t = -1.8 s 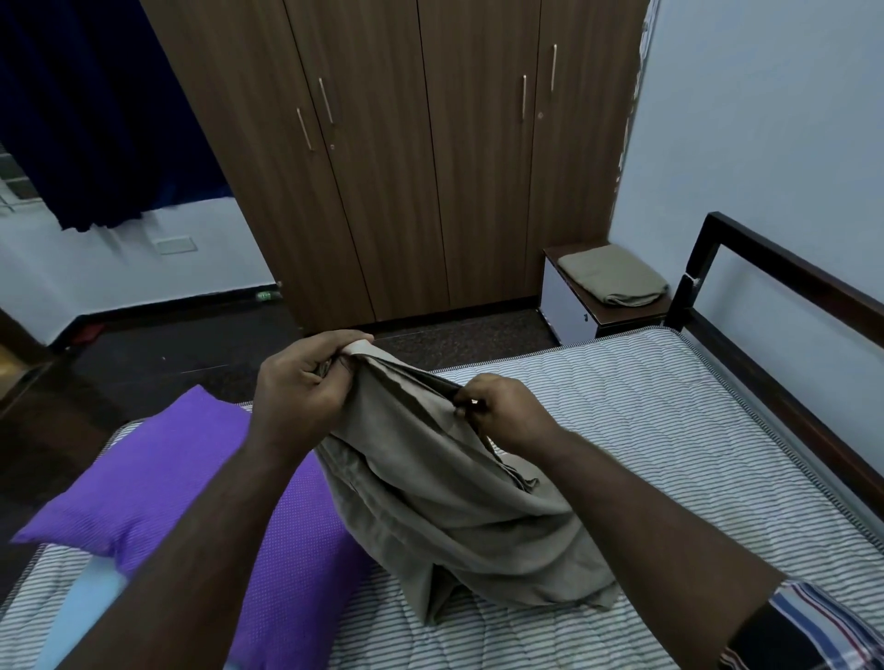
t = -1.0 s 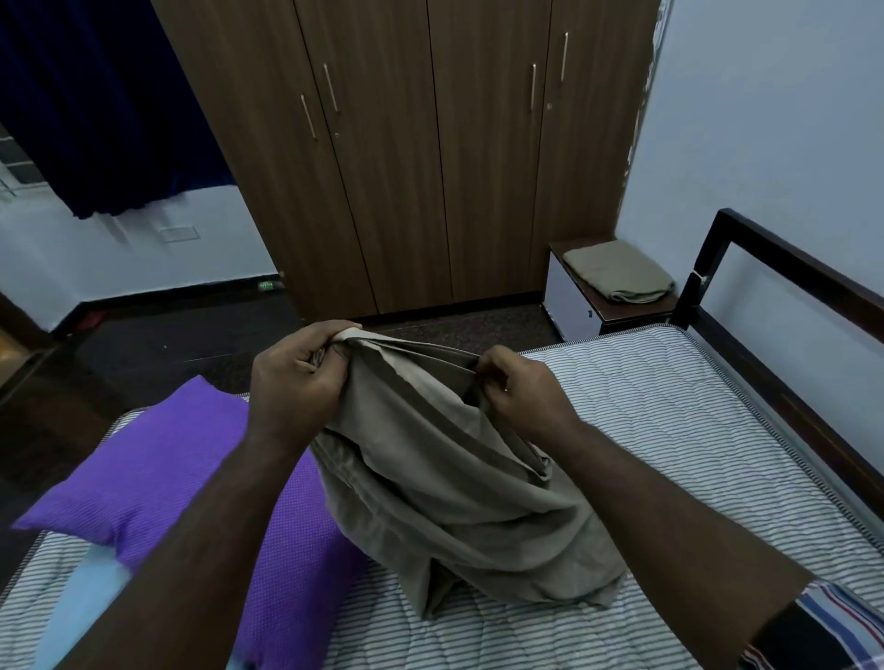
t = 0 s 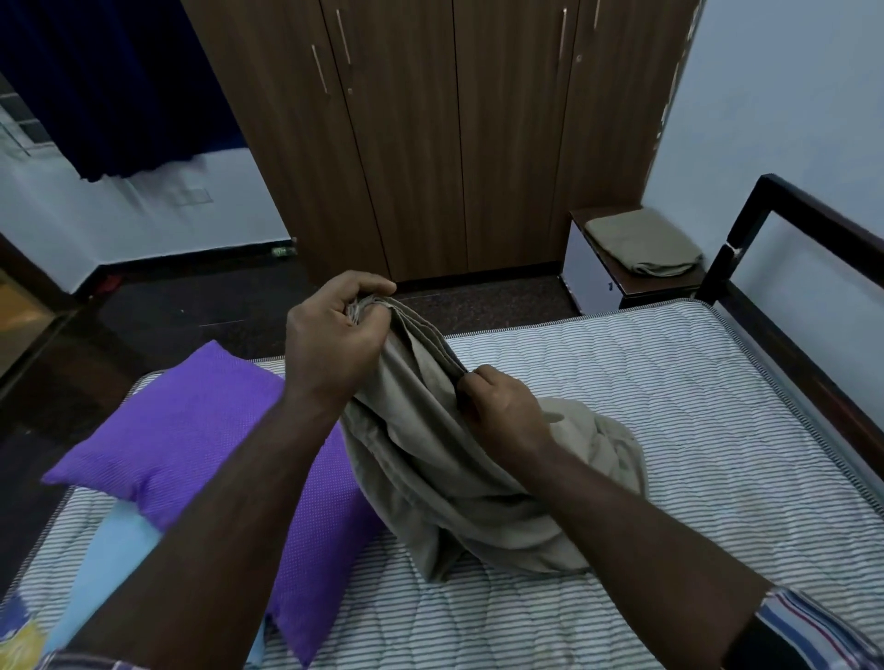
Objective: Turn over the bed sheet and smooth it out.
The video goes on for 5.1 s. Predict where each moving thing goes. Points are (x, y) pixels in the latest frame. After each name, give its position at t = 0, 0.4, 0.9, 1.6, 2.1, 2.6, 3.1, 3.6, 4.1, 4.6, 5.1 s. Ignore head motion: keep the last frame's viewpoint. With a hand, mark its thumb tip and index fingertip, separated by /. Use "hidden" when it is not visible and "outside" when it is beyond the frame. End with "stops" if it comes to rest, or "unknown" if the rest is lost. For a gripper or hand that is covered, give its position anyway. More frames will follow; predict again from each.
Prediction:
khaki bed sheet: (456, 467) (454, 468) (457, 476) (455, 478) (458, 491) (457, 484) (456, 485) (463, 467) (464, 468) (462, 467) (489, 294)
left hand: (373, 305)/(391, 284) (365, 305)/(385, 288) (376, 304)/(399, 289) (367, 301)/(390, 289) (378, 307)/(402, 297) (369, 306)/(398, 294) (373, 303)/(401, 292) (365, 304)/(396, 291) (365, 314)/(399, 303) (351, 319)/(382, 311) (284, 109)/(300, 99)
right hand: (467, 394)/(464, 395) (477, 401)/(468, 403) (443, 426)/(443, 414) (444, 421)/(457, 419) (433, 424)/(443, 417) (453, 403)/(460, 407) (446, 405)/(449, 400) (463, 395)/(468, 384) (470, 395)/(462, 381) (475, 389)/(465, 385) outside

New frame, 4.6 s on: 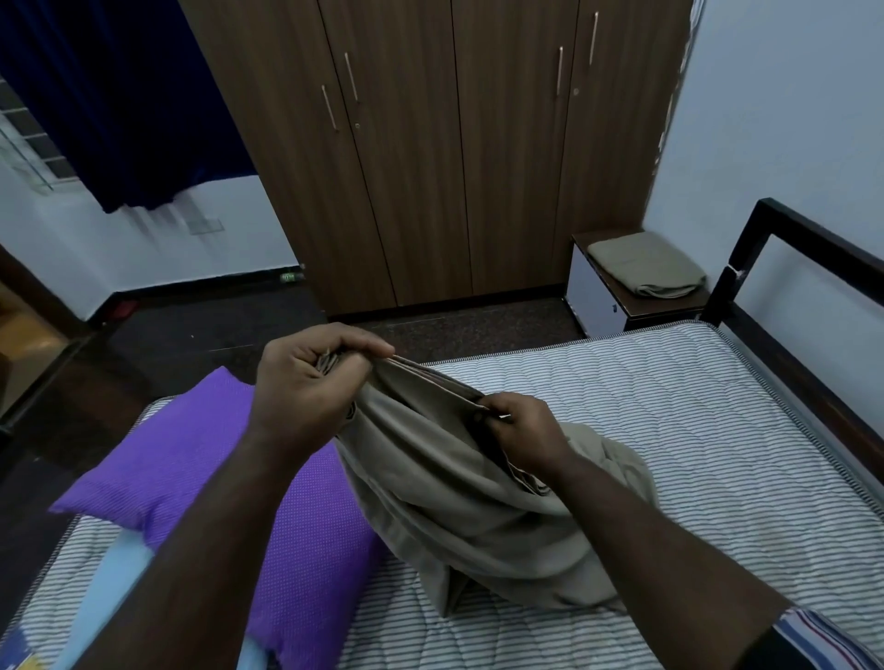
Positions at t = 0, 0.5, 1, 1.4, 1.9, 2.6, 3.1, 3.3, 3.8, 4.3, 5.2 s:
khaki bed sheet: (467, 497) (490, 326) (526, 303) (533, 326) (594, 353) (630, 403) (616, 393) (615, 394) (612, 396) (595, 413) (611, 357)
left hand: (357, 352)/(387, 345) (296, 158)/(311, 148) (390, 113)/(409, 114) (393, 136)/(408, 132) (422, 186)/(423, 193) (667, 239)/(636, 145) (608, 182)/(622, 191) (604, 167)/(622, 172) (598, 151)/(608, 164) (606, 156)/(614, 175) (478, 164)/(473, 179)
right hand: (480, 416)/(470, 413) (653, 33)/(610, 27) (715, 32)/(672, 30) (683, 110)/(680, 114) (794, 142)/(737, 146) (641, 213)/(607, 205) (698, 282)/(677, 266) (680, 306)/(677, 280) (674, 320)/(698, 276) (574, 395)/(564, 377) (865, 246)/outside

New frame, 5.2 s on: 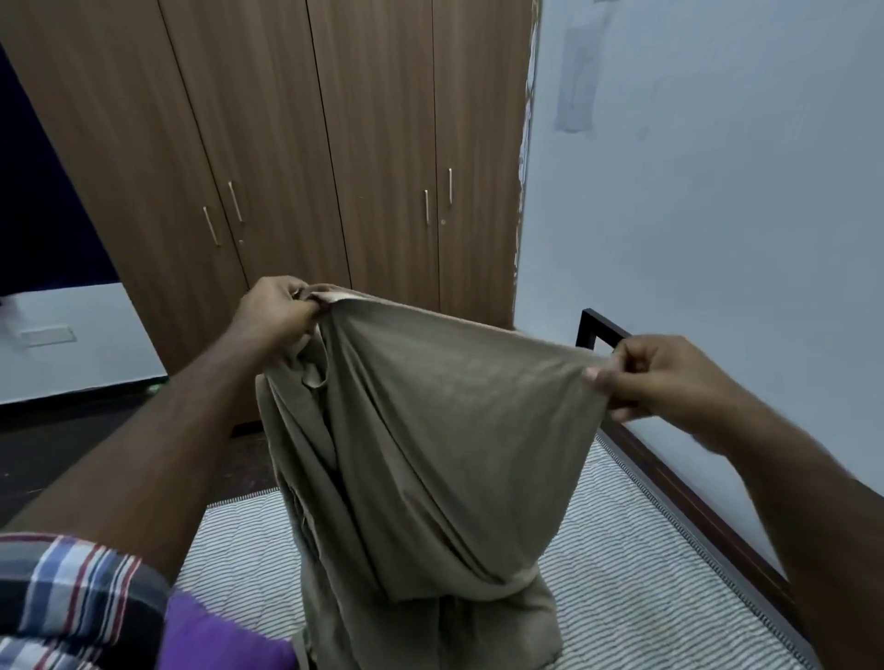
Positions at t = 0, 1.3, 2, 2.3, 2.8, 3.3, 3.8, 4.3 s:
khaki bed sheet: (435, 477) (438, 416) (456, 433) (430, 419) (416, 416) (456, 323) (482, 295) (498, 290)
left hand: (320, 303)/(312, 318) (414, 264)/(411, 252) (436, 280)/(436, 252) (397, 250)/(398, 231) (318, 243)/(316, 219) (254, 151)/(248, 128) (237, 121)/(251, 85) (264, 128)/(265, 99)
right hand: (586, 378)/(612, 387) (421, 246)/(427, 241) (408, 253)/(436, 250) (453, 383)/(462, 367) (575, 348)/(574, 346) (588, 89)/(606, 59) outside outside

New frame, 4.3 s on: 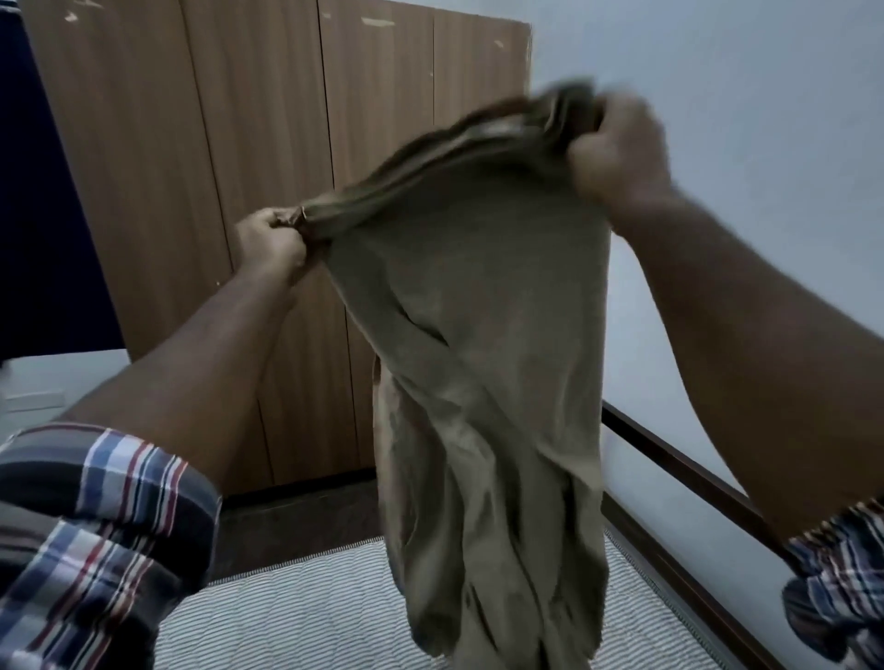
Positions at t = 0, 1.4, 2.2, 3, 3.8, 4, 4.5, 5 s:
khaki bed sheet: (486, 373) (441, 449) (425, 503) (412, 534) (420, 526) (426, 545) (416, 564) (422, 638)
left hand: (292, 236)/(296, 216) (280, 280)/(282, 272) (329, 408)/(349, 412) (327, 379)/(326, 393) (295, 387)/(319, 391) (315, 409)/(289, 379) (299, 459)/(315, 418) (354, 434)/(322, 410)
right hand: (584, 156)/(567, 143) (564, 263)/(570, 259) (549, 371)/(531, 354) (508, 401)/(519, 368) (515, 363)/(540, 315) (523, 367)/(526, 344) (549, 469)/(535, 417) (512, 442)/(530, 432)

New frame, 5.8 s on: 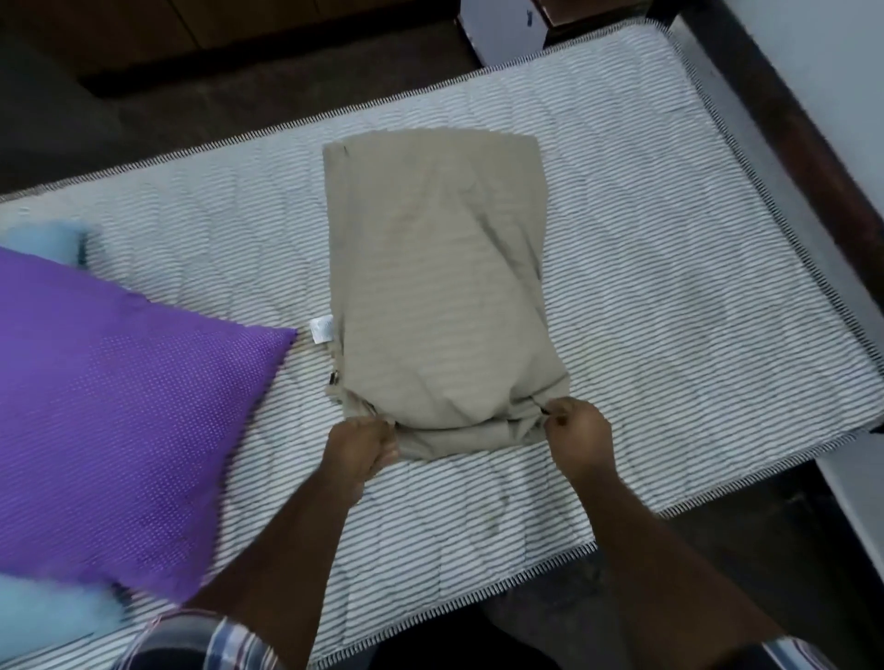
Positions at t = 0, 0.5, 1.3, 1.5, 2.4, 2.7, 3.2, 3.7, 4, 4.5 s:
khaki bed sheet: (439, 290) (447, 317) (454, 309) (451, 308) (448, 309) (448, 312) (448, 316) stops
left hand: (391, 432)/(390, 428) (352, 396)/(356, 394) (408, 417)/(410, 400) (410, 404)/(401, 388) (385, 414)/(391, 434) (386, 409)/(382, 388) (382, 414)/(379, 404) (358, 368)/(385, 362) (383, 399)/(380, 393) (387, 381)/(395, 379)
right hand: (552, 419)/(548, 424) (578, 427)/(573, 424) (604, 417)/(605, 431) (534, 423)/(530, 436) (529, 429)/(530, 440) (514, 426)/(511, 424) (540, 410)/(530, 405) (589, 402)/(559, 377) (587, 404)/(554, 383) (598, 409)/(526, 382)

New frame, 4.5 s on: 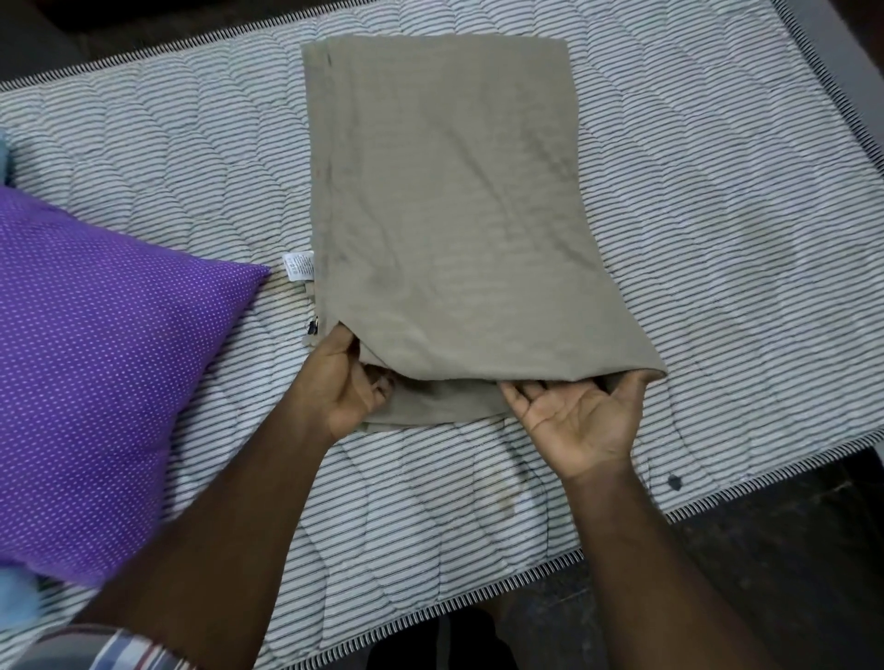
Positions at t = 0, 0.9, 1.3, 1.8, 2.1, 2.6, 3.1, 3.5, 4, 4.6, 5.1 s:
khaki bed sheet: (459, 232) (445, 237) (458, 240) (456, 279) (454, 283) (458, 255) (463, 208) (465, 205) (449, 194) (451, 175) outside
left hand: (373, 319)/(383, 316) (331, 347)/(338, 369) (342, 367)/(362, 370) (370, 398)/(367, 405) (342, 339)/(320, 331) (362, 135)/(336, 137) (347, 88)/(335, 120) (374, 94)/(355, 103) (369, 25)/(323, 61) (355, 121)/(353, 134) (261, 53)/outside
right hand: (652, 354)/(552, 325) (594, 360)/(624, 365) (603, 373)/(605, 359) (573, 397)/(594, 378) (563, 358)/(597, 336) (551, 111)/(561, 113) (554, 76)/(560, 93) (531, 86)/(524, 86) (525, 49)/(529, 59) (528, 113)/(528, 95) (583, 4)/outside

